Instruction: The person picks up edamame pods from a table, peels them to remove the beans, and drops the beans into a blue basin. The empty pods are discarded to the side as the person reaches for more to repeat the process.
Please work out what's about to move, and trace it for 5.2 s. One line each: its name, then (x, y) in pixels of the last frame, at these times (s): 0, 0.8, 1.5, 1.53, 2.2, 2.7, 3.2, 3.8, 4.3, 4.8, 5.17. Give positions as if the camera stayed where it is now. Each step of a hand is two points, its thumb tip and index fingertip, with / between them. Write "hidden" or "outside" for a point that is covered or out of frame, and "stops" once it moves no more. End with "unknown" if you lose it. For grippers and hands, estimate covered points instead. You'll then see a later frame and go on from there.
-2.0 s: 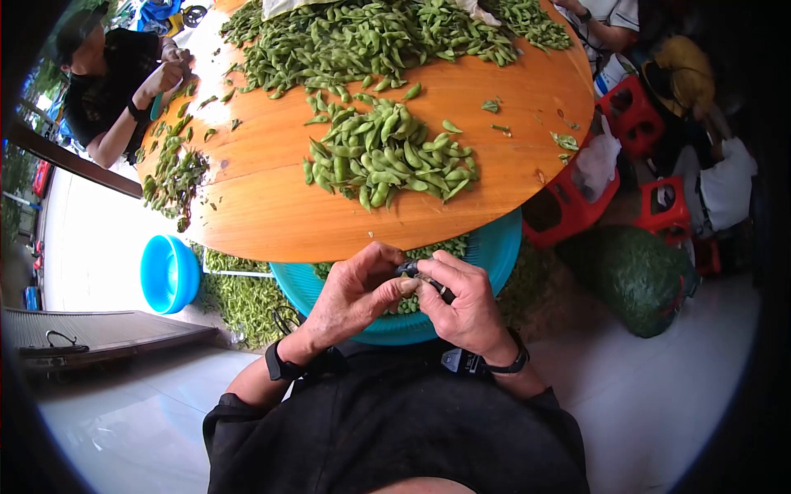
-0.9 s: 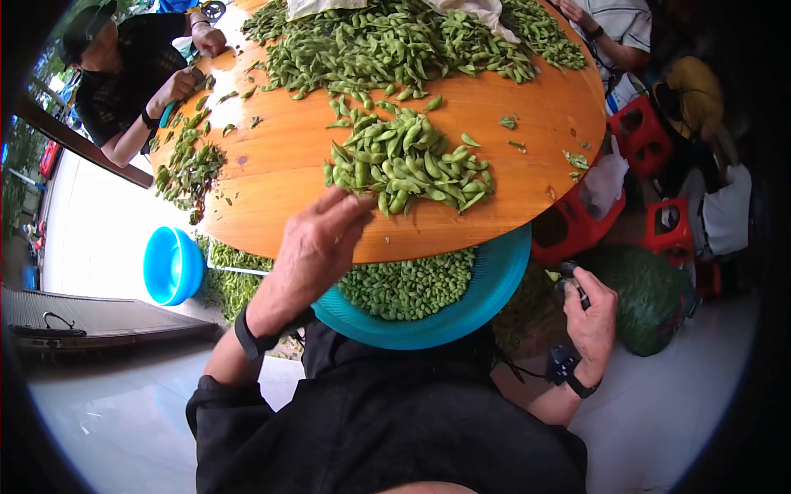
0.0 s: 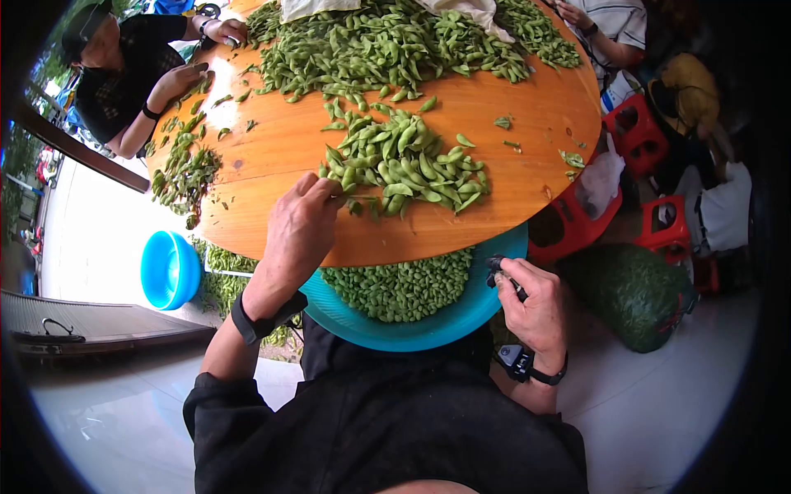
small black peeling tool: (496, 264) (436, 253) (433, 271) (434, 270) (434, 261) (430, 265) (514, 291) (531, 262) (474, 258) (594, 263) (579, 256)
green edamame pod: (340, 195) (425, 266) (426, 287) (427, 286) (426, 277) (426, 278) (505, 309) hidden hidden hidden hidden
green edamame pod: hidden hidden hidden hidden hidden hidden hidden (351, 194) (458, 272) hidden hidden
green edamame pod: hidden hidden hidden hidden hidden hidden hidden (356, 207) (356, 207) (353, 204) (320, 203)
left hand: (335, 201)/(337, 191) (416, 278)/(415, 272) (419, 288)/(422, 291) (421, 286)/(422, 288) (413, 276)/(420, 277) (414, 276)/(414, 271) (402, 302)/(414, 275) (351, 200)/(350, 192) (442, 292)/(456, 265) (334, 205)/(357, 192) (321, 201)/(331, 194)
right hand: (501, 280)/(499, 265) (441, 273)/(429, 256) (444, 288)/(432, 282) (441, 288)/(431, 279) (434, 280)/(434, 263) (432, 279)/(435, 265) (517, 312)/(515, 294) (532, 278)/(532, 263) (462, 283)/(475, 256) (586, 268)/(596, 260) (574, 262)/(581, 253)

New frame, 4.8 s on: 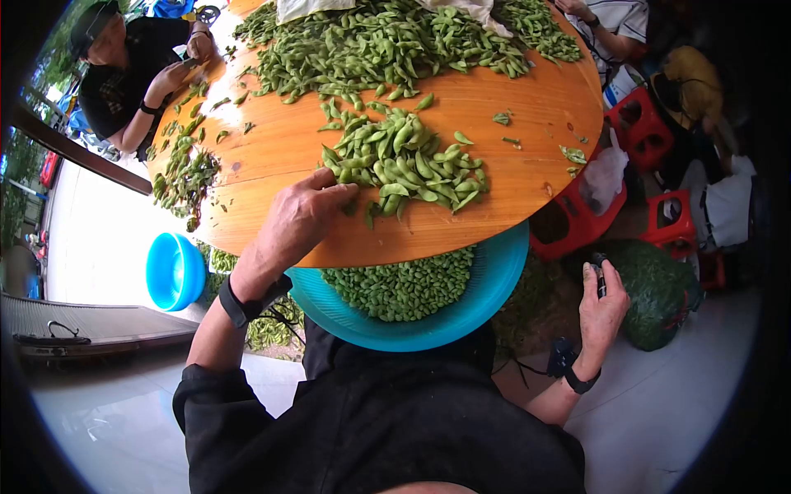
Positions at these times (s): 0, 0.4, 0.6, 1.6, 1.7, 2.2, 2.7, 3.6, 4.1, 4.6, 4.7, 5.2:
small black peeling tool: (597, 262) (581, 255) (540, 253) (435, 268) (435, 270) (432, 270) (426, 268) (550, 269) (434, 245) stops
green edamame pod: (349, 205) (315, 205) (310, 223) (428, 276) (428, 279) (427, 279) (421, 280) hidden hidden hidden hidden hidden
green edamame pod: (370, 215) (370, 215) (370, 215) (370, 215) (370, 215) (370, 215) (370, 215) (331, 199) (425, 258) (432, 269) (433, 262) (434, 258)
left hand: (331, 206)/(353, 192) (317, 202)/(326, 195) (328, 223)/(329, 218) (418, 278)/(416, 279) (422, 285)/(419, 289) (416, 275)/(403, 278) (414, 284)/(419, 292) (332, 202)/(336, 189) (417, 264)/(418, 266) (418, 267)/(418, 276) (420, 264)/(419, 270) (422, 263)/(414, 270)
right hand: (588, 267)/(599, 259) (576, 261)/(583, 251) (539, 267)/(539, 256) (441, 291)/(435, 276) (442, 290)/(435, 277) (439, 287)/(437, 270) (435, 285)/(431, 273) (554, 286)/(551, 269) (439, 270)/(427, 254) (445, 271)/(430, 260) (445, 270)/(430, 255) (439, 270)/(429, 258)

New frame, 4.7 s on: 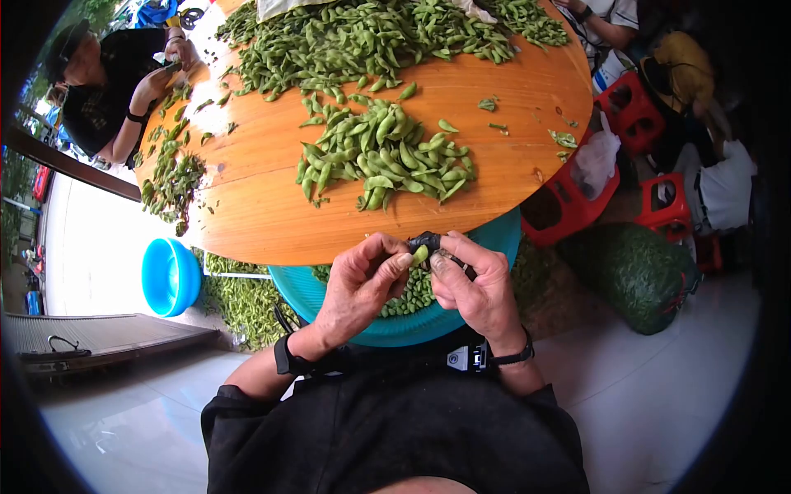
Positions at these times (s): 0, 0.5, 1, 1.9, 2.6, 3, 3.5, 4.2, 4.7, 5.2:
small black peeling tool: (425, 241) (423, 243) (419, 254) (417, 247) (580, 248) (538, 248) (417, 241) (415, 247) (411, 261) (409, 257)
green edamame pod: hidden hidden hidden hidden (356, 196) (326, 202) (407, 255) (410, 257) (407, 278) (409, 272)
left hand: (407, 257)/(407, 263) (410, 256)/(402, 263) (423, 257)/(412, 256) (401, 264)/(421, 241) (353, 200)/(359, 187) (332, 206)/(326, 201) (401, 273)/(393, 263) (396, 267)/(393, 260) (398, 287)/(398, 293) (401, 284)/(389, 285)
right hand: (433, 262)/(417, 247) (427, 263)/(416, 250) (425, 272)/(420, 260) (418, 267)/(419, 250) (577, 270)/(582, 247) (539, 265)/(538, 247) (425, 268)/(412, 250) (423, 269)/(416, 253) (420, 287)/(410, 275) (420, 276)/(413, 259)

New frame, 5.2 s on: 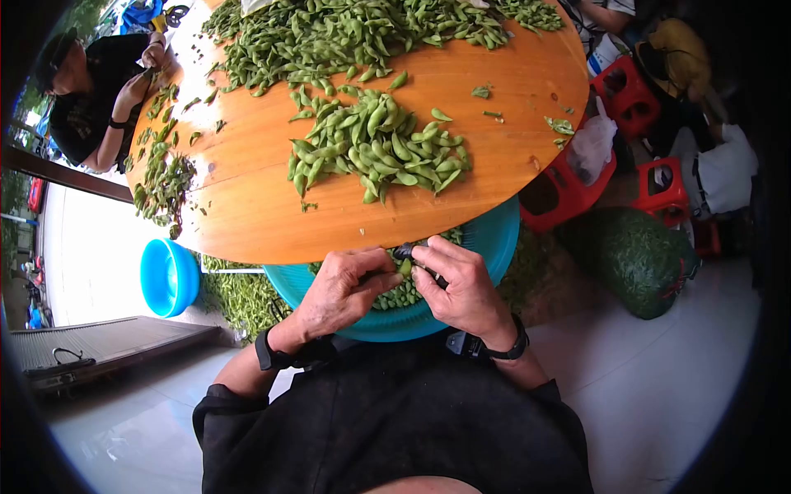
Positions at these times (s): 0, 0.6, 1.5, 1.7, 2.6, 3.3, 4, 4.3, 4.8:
small black peeling tool: (405, 252) (419, 258) (408, 287) (410, 289) (414, 256) (404, 243) (402, 251) (408, 250) (408, 246)
green edamame pod: (405, 267) (387, 268) hidden hidden hidden hidden hidden hidden hidden
green edamame pod: hidden hidden (288, 178) (288, 178) (361, 239) (401, 250) (406, 259) (397, 254) (395, 252)
left hand: (398, 280)/(386, 280) (382, 282)/(376, 280) (310, 262)/(282, 207) (194, 261)/(183, 255) (365, 256)/(349, 243) (393, 268)/(384, 262) (392, 276)/(381, 274) (405, 270)/(393, 263) (385, 249)/(402, 258)
right hand: (417, 270)/(410, 253) (424, 275)/(422, 260) (411, 299)/(410, 286) (414, 300)/(413, 288) (415, 275)/(412, 262) (414, 262)/(400, 252) (420, 260)/(408, 263) (409, 270)/(406, 258) (412, 267)/(410, 251)

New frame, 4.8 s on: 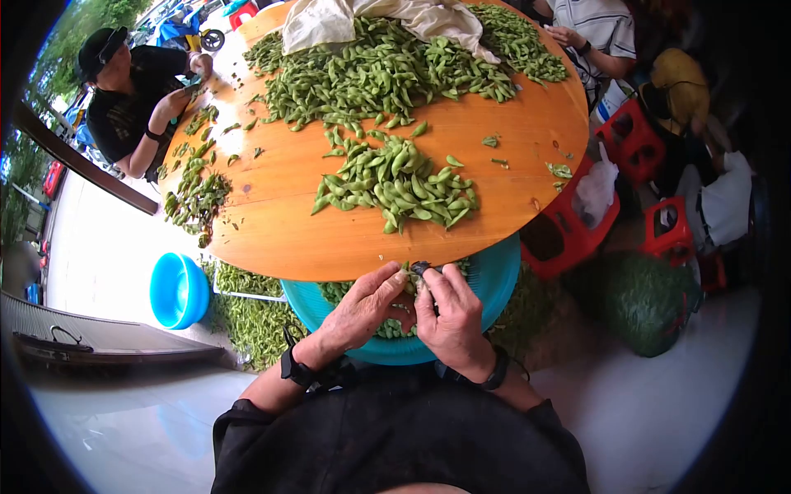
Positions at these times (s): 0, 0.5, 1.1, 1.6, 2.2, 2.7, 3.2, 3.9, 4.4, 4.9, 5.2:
small black peeling tool: (421, 268) (413, 274) (488, 257) (549, 253) (418, 263) (417, 290) (415, 275) (417, 270) (425, 271) (420, 279) (414, 279)
green edamame pod: (409, 277) (397, 282) (472, 268) hidden hidden hidden hidden hidden hidden hidden hidden
green edamame pod: hidden hidden hidden (315, 196) (411, 273) (412, 308) (412, 289) (403, 278) (414, 287) (404, 287) (395, 290)
left hand: (401, 270)/(415, 281) (392, 288)/(407, 269) (393, 312)/(409, 305) (312, 209)/(314, 198) (402, 284)/(404, 280) (406, 306)/(407, 308) (411, 284)/(412, 289) (399, 286)/(415, 273) (400, 281)/(413, 284) (405, 291)/(407, 283) (395, 292)/(399, 280)
right hand: (424, 288)/(423, 272) (416, 292)/(416, 277) (483, 275)/(484, 267) (547, 269)/(550, 251) (422, 284)/(415, 266) (429, 301)/(420, 298) (423, 289)/(418, 278) (418, 289)/(417, 275) (429, 286)/(420, 281) (419, 292)/(423, 278) (413, 294)/(415, 281)

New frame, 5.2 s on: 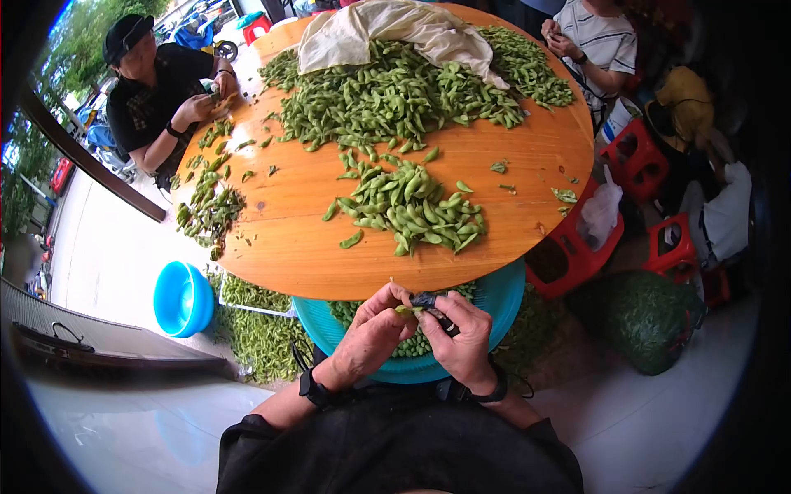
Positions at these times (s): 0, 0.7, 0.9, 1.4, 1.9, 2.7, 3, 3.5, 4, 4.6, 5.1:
small black peeling tool: (424, 300) (482, 291) (572, 288) (506, 291) (433, 291) (430, 302) (429, 302) (422, 295) (460, 286) (483, 285) (426, 290)
green edamame pod: (405, 310) (461, 304) (549, 296) hidden hidden hidden hidden hidden hidden hidden hidden
green edamame pod: (330, 211) (330, 211) (330, 211) (334, 233) (429, 298) (428, 311) (423, 308) (410, 300) (448, 295) hidden hidden
long green edamame pod: hidden hidden hidden (345, 236) (351, 268) (351, 268) (351, 268) (351, 268) (351, 268) (348, 264) (430, 295)
left hand: (405, 312)/(409, 300) (413, 348)/(418, 341) (362, 295)/(367, 289) (341, 245)/(335, 237) (418, 311)/(417, 302) (427, 325)/(420, 301) (417, 320)/(423, 303) (406, 312)/(425, 298) (423, 341)/(433, 309) (339, 270)/(343, 263) (420, 311)/(415, 299)
right hand: (422, 314)/(425, 302) (475, 306)/(473, 296) (566, 299)/(574, 285) (504, 308)/(503, 297) (441, 308)/(429, 297) (436, 315)/(430, 305) (430, 318)/(429, 304) (423, 314)/(421, 299) (462, 305)/(464, 292) (492, 300)/(489, 288) (437, 309)/(422, 301)

